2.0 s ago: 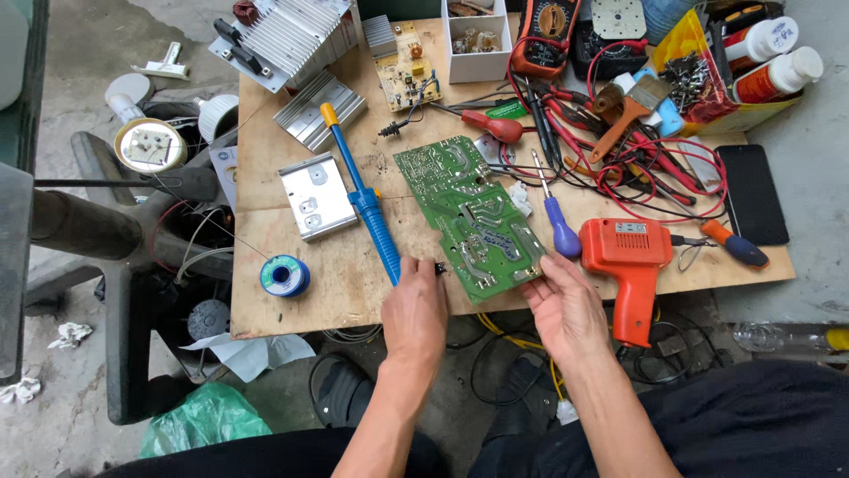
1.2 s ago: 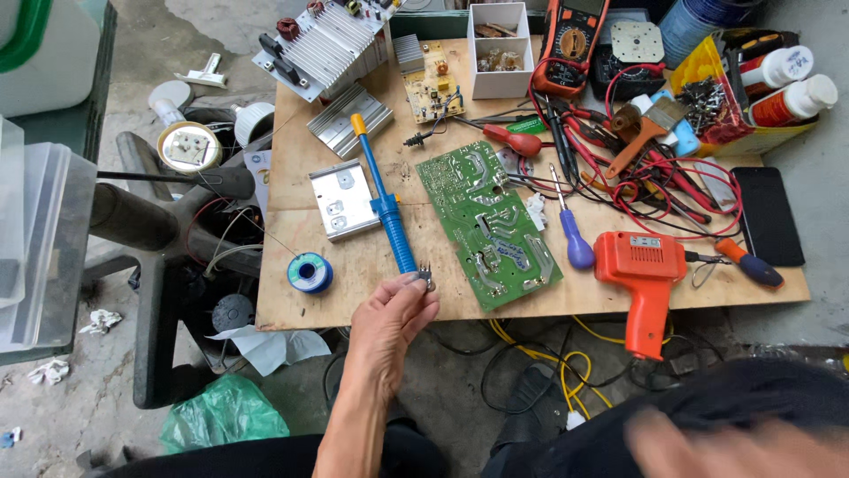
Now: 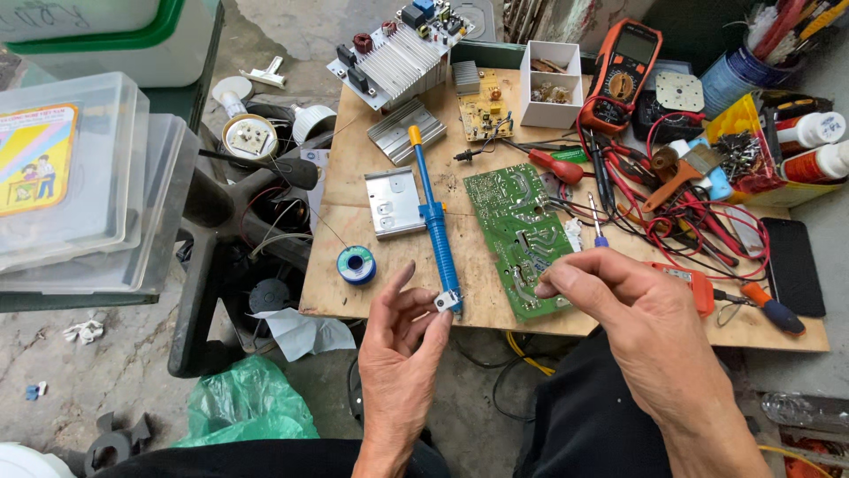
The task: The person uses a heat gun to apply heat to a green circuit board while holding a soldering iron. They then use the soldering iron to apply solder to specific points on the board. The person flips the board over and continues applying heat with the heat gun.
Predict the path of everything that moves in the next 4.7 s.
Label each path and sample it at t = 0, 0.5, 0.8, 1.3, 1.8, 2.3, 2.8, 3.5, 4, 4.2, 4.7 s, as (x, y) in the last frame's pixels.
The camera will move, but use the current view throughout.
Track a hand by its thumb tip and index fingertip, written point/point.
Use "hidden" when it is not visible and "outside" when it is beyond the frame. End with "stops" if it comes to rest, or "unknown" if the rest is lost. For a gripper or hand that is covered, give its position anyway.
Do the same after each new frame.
small black transistor: (447, 301) (405, 200) (443, 158) (440, 112) (367, 156) (364, 170) stops
left hand: (447, 318)/(413, 270) (398, 200)/(403, 200) (440, 150)/(442, 155) (437, 100)/(438, 104) (363, 145)/(367, 151) (361, 117)/(369, 115) (451, 300)/(443, 273) (436, 289)/(417, 262) (433, 280)/(434, 254) (443, 283)/(443, 257) (503, 290)/(504, 273)
right hand: (558, 271)/(542, 285) (613, 223)/(598, 229) (655, 250)/(643, 261) (618, 291)/(616, 285) (626, 274)/(625, 278) (558, 266)/(578, 252) (497, 304)/(565, 250) (601, 290)/(551, 258) (620, 287)/(542, 256) (613, 287)/(537, 257) (511, 310)/(556, 272)

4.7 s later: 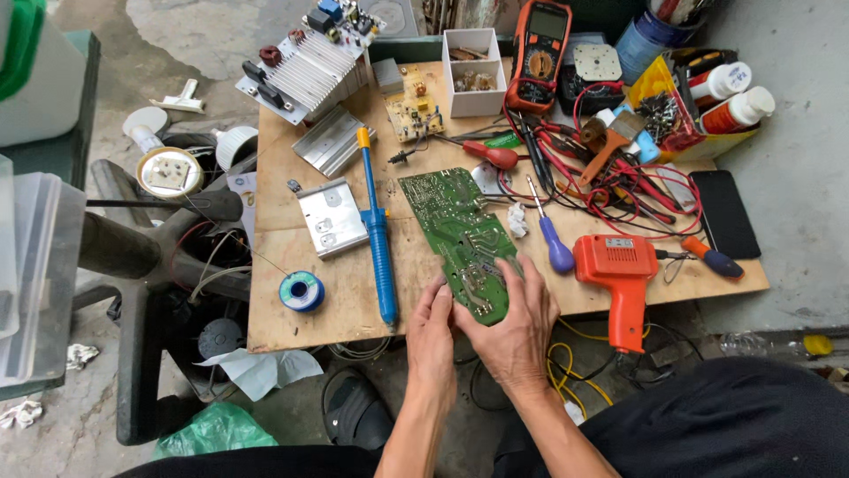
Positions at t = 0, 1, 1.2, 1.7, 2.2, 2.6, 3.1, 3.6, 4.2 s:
left hand: (447, 291)/(447, 272) (453, 290)/(450, 291) (460, 287)/(450, 290) (473, 285)/(462, 287) (460, 296)/(459, 281) (461, 294)/(457, 282) (461, 291)/(457, 280) (454, 295)/(451, 284) (460, 328)/(460, 331)
right hand: (458, 309)/(495, 263) (450, 315)/(485, 275) (452, 312)/(486, 272) (452, 316)/(487, 272) (450, 316)/(486, 274) (449, 312)/(484, 274) (450, 313)/(484, 273) (453, 324)/(495, 276) (606, 295)/(657, 270)

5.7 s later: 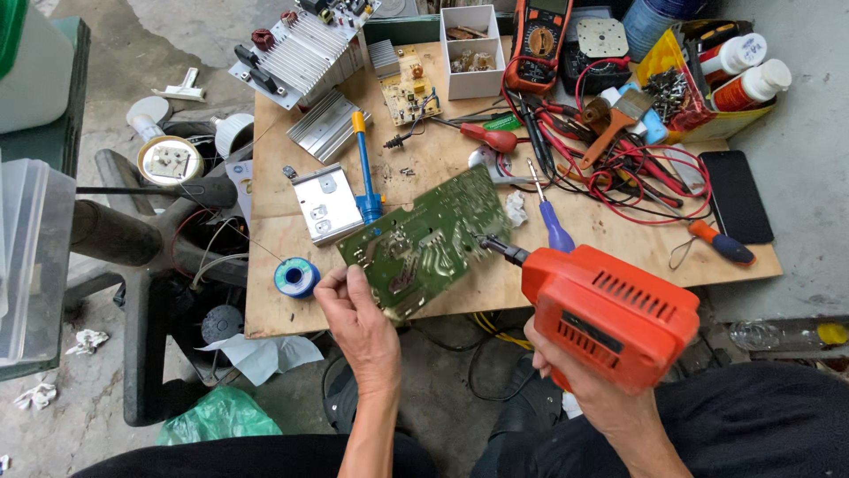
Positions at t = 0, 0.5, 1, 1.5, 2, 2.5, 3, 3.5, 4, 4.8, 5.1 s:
green circuit board: (424, 247) (481, 267) (482, 266) stops
orange soldering gun: (605, 319) (568, 320) (542, 304) (531, 298) (529, 299) (519, 312) (524, 303) (540, 311) (531, 306) (525, 307) (522, 303)
left hand: (352, 275)/(352, 275) (403, 279)/(399, 269) (456, 329)/(416, 243) stops
right hand: (534, 331)/(540, 348) (522, 337)/(524, 353) (499, 319)/(500, 334) (491, 313)/(493, 335) (490, 316)/(494, 337) (481, 331)/(494, 305) (478, 319)/(496, 283) (495, 328)/(501, 352) (489, 323)/(498, 354) (484, 326)/(490, 354) (482, 323)/(487, 347)

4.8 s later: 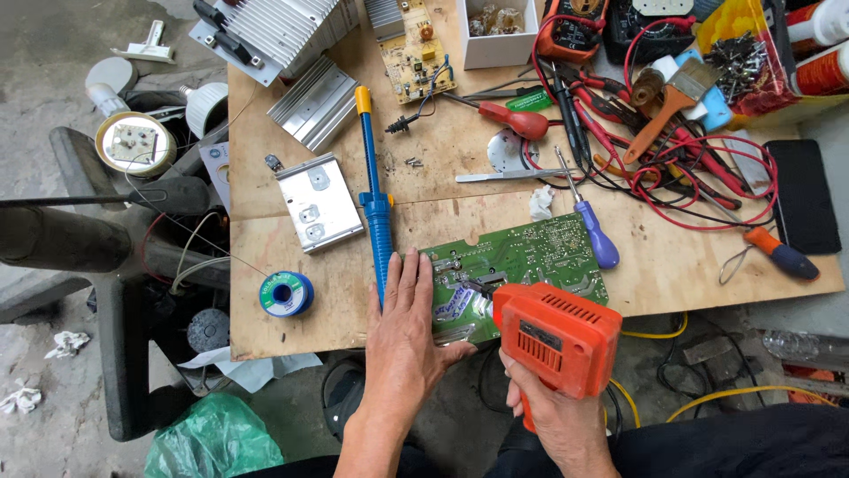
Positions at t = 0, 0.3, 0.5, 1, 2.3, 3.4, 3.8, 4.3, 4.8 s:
orange soldering gun: (554, 340) (552, 337) (554, 339) (543, 350) (560, 340) (571, 312) (569, 315) (570, 309) (570, 304)
right hand: (503, 356)/(510, 390) (502, 354)/(507, 383) (502, 355)/(510, 389) (497, 365)/(521, 320) (509, 354)/(516, 387) (529, 321)/(524, 331) (529, 326)/(525, 335) (530, 320)/(529, 335) (531, 315)/(524, 324)

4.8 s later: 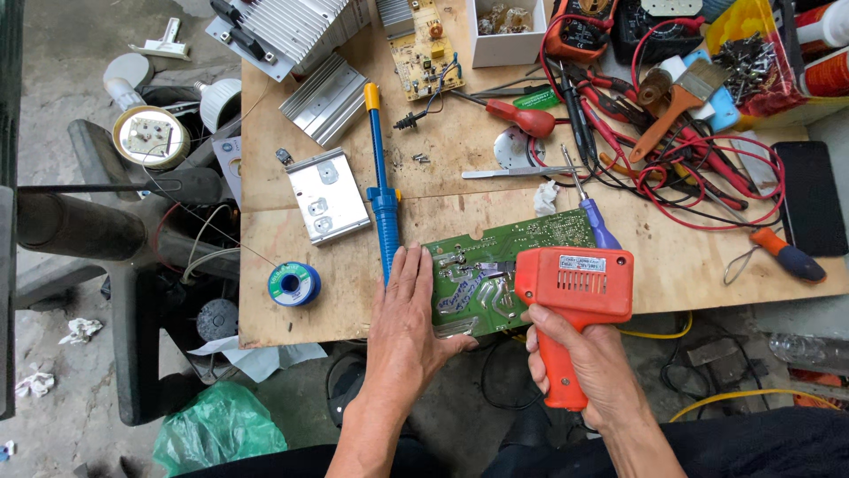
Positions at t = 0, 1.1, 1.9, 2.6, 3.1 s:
orange soldering gun: (572, 299) (589, 311) (581, 304) (579, 305) (610, 294)
right hand: (533, 309)/(526, 318) (552, 321)/(537, 330) (545, 312)/(534, 319) (544, 313)/(532, 320) (571, 300)/(552, 310)

